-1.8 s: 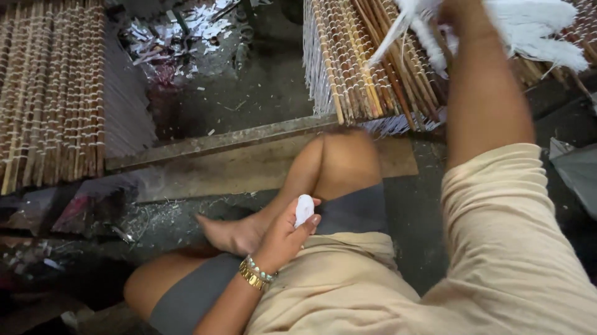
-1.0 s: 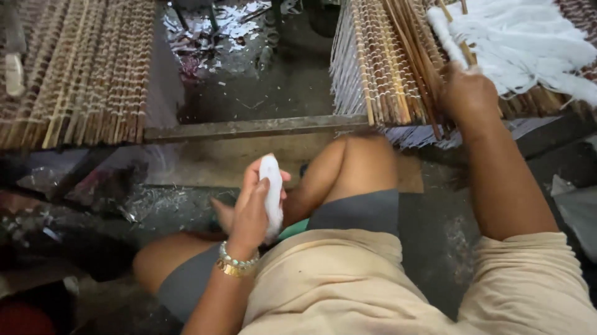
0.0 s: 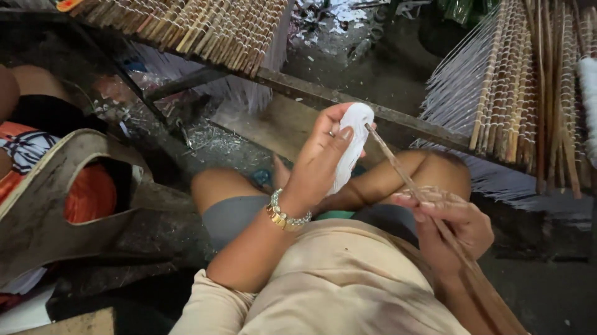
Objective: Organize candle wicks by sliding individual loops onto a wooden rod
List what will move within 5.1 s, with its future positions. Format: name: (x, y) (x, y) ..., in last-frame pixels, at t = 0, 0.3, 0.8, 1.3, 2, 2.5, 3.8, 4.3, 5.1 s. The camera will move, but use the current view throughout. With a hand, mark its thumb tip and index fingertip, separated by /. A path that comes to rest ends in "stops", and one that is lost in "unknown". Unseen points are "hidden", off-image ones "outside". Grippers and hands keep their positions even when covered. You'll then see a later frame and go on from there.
bundle of white candle wicks: (352, 144) (362, 144) (378, 159) (306, 131) (369, 164) (367, 164) (375, 159) (373, 165) (378, 158)
wooden rod: (448, 237) (453, 237) (499, 189) (314, 123) (350, 130) (351, 125) (326, 120) (358, 131) (369, 122)
left hand: (349, 131)/(354, 110) (355, 136)/(365, 117) (372, 145)/(381, 144) (267, 110)/(275, 91) (287, 115)/(305, 101) (340, 140)/(347, 142) (356, 148)/(361, 133) (302, 125)/(309, 129) (243, 97)/(254, 99)
right hand: (419, 208)/(423, 208) (415, 195)/(419, 199) (433, 163)/(440, 162) (519, 169)/(508, 188) (393, 146)/(386, 137) (388, 143)/(400, 140) (386, 145)/(388, 141) (403, 145)/(399, 139) (419, 140)/(420, 138)

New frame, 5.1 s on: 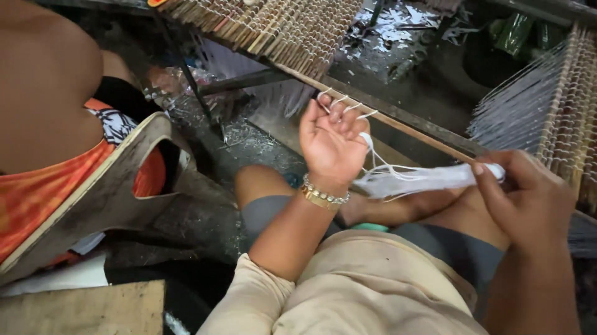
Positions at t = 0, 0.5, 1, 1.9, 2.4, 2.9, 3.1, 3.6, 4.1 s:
bundle of white candle wicks: (434, 179) (460, 177) (453, 178) (436, 178) (432, 177) (437, 169) (434, 173) (432, 182) (427, 180)
wooden rod: (429, 141) (457, 126) (445, 129) (420, 136) (402, 131) (406, 127) (411, 124) (420, 130) (427, 129)
left hand: (315, 103)/(325, 106) (322, 105)/(330, 116) (357, 158)/(356, 161) (413, 144)/(420, 149) (424, 158)/(430, 161) (427, 159)/(435, 160) (415, 149)/(420, 148) (399, 139)/(404, 138) (381, 132)/(388, 128)
right hand: (482, 166)/(483, 164) (522, 147)/(525, 145) unknown

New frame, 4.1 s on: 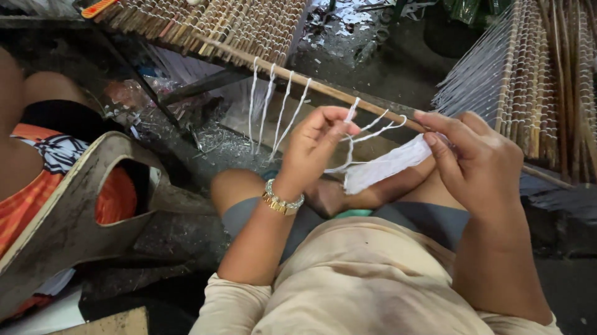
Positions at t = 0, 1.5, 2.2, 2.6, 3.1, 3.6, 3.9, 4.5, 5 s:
bundle of white candle wicks: (392, 163) (414, 169) (384, 160) (388, 161) (388, 158) (386, 146) (420, 136) (395, 150) (400, 160)
wooden rod: (384, 113) (413, 114) (372, 107) (367, 107) (365, 108) (372, 108) (430, 61) (378, 113) (324, 101)
left hand: (339, 121)/(346, 116) (378, 125)/(379, 111) (361, 113)/(356, 118) (355, 109)/(359, 130) (353, 110)/(350, 127) (310, 100)/(316, 111) (288, 138)/(300, 158) (377, 113)/(388, 110) (379, 134)/(389, 138)
right hand: (430, 131)/(420, 116) (465, 133)/(446, 113) (417, 129)/(409, 109) (414, 132)/(405, 116) (409, 134)/(400, 119) (418, 123)/(417, 118) (473, 90)/(470, 84) (432, 131)/(427, 123) (424, 137)/(440, 138)

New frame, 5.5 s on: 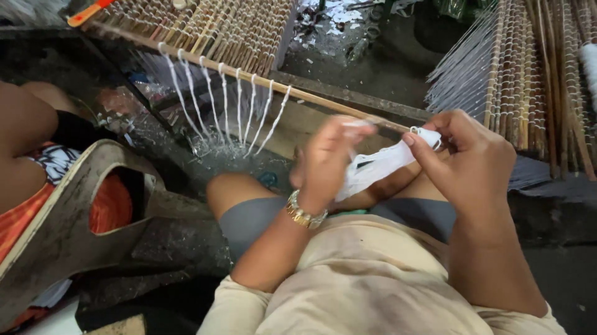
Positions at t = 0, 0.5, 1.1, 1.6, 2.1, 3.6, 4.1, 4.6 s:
bundle of white candle wicks: (384, 162) (390, 154) (404, 158) (399, 155) (394, 162) (391, 157) (433, 121) (382, 157)
wooden rod: (298, 94) (296, 89) (293, 84) (291, 80) (299, 90) (308, 87) (383, 36) (294, 90)
left hand: (368, 136)/(380, 134) (367, 131)/(362, 140) (390, 151)/(397, 145) (392, 149)/(397, 144) (349, 126)/(358, 126) (306, 103)/(313, 113) (287, 153)/(299, 159) (357, 110)/(369, 102)
right hand: (409, 134)/(428, 135) (419, 132)/(419, 131) (411, 137)/(421, 140) (428, 130)/(422, 135) (424, 132)/(436, 135) (425, 122)/(435, 122) (476, 66)/(492, 65) (427, 127)/(418, 120)

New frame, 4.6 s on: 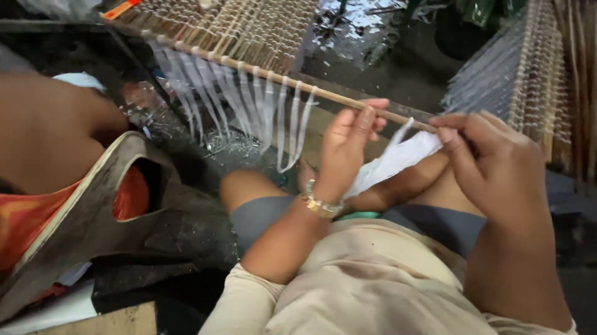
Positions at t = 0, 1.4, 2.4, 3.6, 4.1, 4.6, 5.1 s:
bundle of white candle wicks: (396, 160) (401, 166) (406, 162) (420, 157) (423, 160) (416, 167) (414, 168)
wooden rod: (312, 90) (278, 87) (273, 69) (286, 65) (294, 64) (265, 75) (273, 51)
left hand: (374, 112)/(387, 105) (372, 133)/(384, 136) (366, 123)/(380, 132) (417, 143)/(420, 144) (417, 148)/(416, 142) (419, 144)/(405, 158) (385, 124)/(391, 127)
right hand: (445, 132)/(436, 125) (425, 136)/(442, 145) (447, 134)/(439, 133) (438, 137)/(443, 134) (437, 134)/(447, 137) (437, 139)/(443, 135) (442, 139)/(449, 137)

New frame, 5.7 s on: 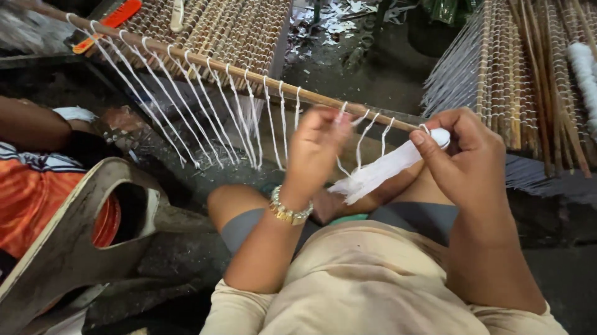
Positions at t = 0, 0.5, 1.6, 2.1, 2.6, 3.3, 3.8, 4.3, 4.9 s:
bundle of white candle wicks: (387, 166) (391, 163) (397, 149) (390, 149) (392, 158) (390, 160) (412, 190) (448, 191) (427, 192)
wooden rod: (238, 73) (266, 77) (270, 85) (264, 81) (251, 73) (265, 65) (211, 92) (270, 104) (275, 68)
left hand: (340, 119)/(339, 120) (310, 105)/(320, 123) (396, 143)/(396, 136) (374, 134)/(387, 132) (370, 128)/(385, 127) (375, 128)/(389, 124) (289, 108)/(299, 105) (352, 135)/(363, 135) (411, 152)/(412, 157)
right hand: (417, 132)/(430, 133) (410, 130)/(419, 131) (426, 120)/(412, 120) (415, 128)/(408, 125) (412, 123)/(421, 129) (422, 126)/(409, 116) (493, 186)/(492, 180) (489, 155)/(474, 144) (434, 155)/(448, 134)

